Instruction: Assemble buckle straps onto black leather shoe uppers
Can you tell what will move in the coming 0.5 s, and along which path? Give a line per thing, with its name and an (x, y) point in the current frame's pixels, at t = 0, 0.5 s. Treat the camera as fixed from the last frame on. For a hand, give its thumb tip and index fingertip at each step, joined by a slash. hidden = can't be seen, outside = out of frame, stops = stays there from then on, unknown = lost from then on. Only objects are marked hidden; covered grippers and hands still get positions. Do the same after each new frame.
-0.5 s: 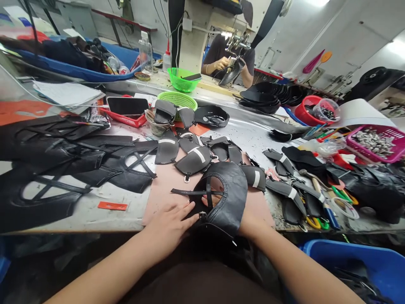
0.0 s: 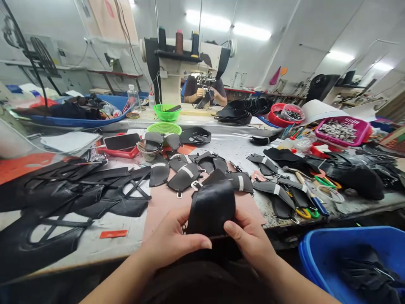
black leather shoe upper with straps: (212, 207) (203, 206)
left hand: (214, 235)/(213, 229) (212, 221)/(208, 205)
right hand: (224, 223)/(212, 217) (216, 230)/(211, 217)

